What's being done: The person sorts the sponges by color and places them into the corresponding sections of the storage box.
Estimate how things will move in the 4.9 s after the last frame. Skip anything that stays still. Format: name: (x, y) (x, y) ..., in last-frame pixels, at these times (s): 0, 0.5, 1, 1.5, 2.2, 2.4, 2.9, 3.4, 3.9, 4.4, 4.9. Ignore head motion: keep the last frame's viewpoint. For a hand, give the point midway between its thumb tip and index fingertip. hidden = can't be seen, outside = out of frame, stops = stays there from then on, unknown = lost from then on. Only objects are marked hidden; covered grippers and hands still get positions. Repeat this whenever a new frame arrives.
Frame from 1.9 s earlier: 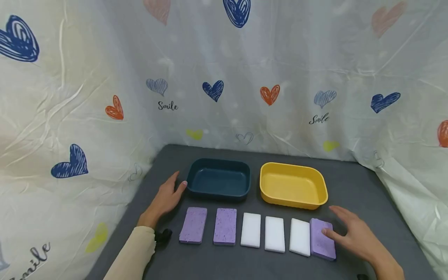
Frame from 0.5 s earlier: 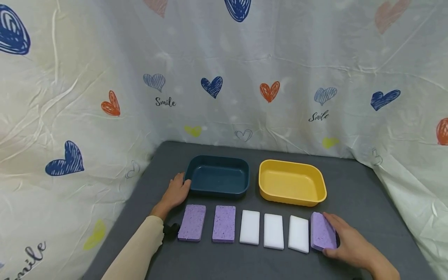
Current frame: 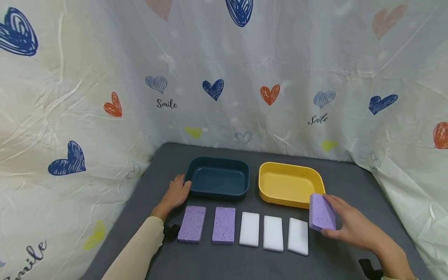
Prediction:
purple sponge: (322, 212) (299, 193) (277, 175) (252, 167) (232, 177) (230, 180) stops
right hand: (304, 211) (284, 191) (263, 173) (240, 166) (220, 175) (218, 178) (217, 180) (217, 178) (217, 176) (204, 191) unknown

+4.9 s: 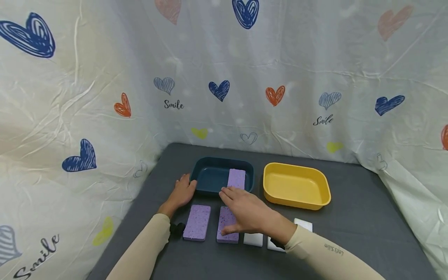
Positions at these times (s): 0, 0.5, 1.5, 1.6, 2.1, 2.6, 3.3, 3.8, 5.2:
purple sponge: (226, 223) (226, 223) (227, 224) (227, 224) (224, 226) (217, 205) (213, 173) (214, 172) (218, 179)

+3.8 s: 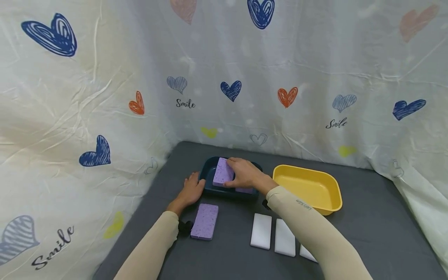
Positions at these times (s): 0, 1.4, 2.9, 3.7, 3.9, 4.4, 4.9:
right hand: (212, 171) (215, 177) (197, 188) (188, 214) (189, 218) (192, 218) (193, 217)

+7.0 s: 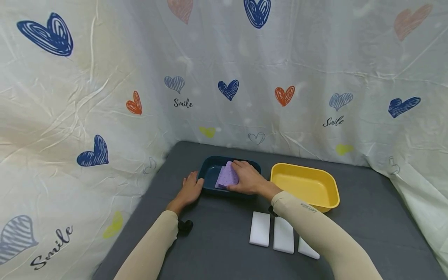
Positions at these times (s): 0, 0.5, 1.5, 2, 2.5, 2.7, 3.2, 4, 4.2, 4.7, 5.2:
left hand: (189, 173) (188, 173) (188, 173) (188, 173) (189, 171) (190, 168) (201, 163) (239, 191) (246, 202) (249, 218) (250, 223)
right hand: (216, 174) (217, 174) (235, 164) (259, 162) (288, 166) (299, 168) (309, 170) (315, 174) stops

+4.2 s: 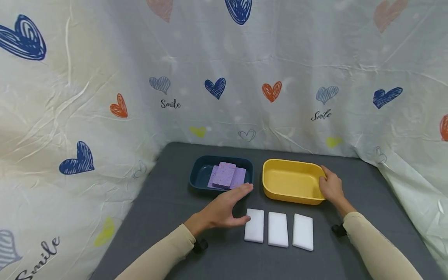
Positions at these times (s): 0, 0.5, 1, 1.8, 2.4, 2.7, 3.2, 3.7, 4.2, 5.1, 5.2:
white sponge: (254, 226) (254, 226) (255, 226) (255, 226) (255, 226) (255, 226) (252, 225) (254, 211) (260, 195) (273, 178) (275, 178)
left hand: (238, 201) (242, 216) (243, 221) (243, 221) unknown

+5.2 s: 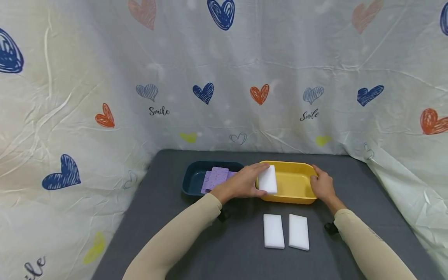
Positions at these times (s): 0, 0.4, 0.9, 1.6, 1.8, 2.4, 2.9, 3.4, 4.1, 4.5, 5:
white sponge: (267, 180) (276, 180) (282, 179) (284, 179) (285, 179) (287, 181) stops
left hand: (254, 178) (262, 178) (267, 177) (269, 178) (270, 178) (272, 178) (274, 180) (276, 180) (281, 181) (285, 185) (291, 198)

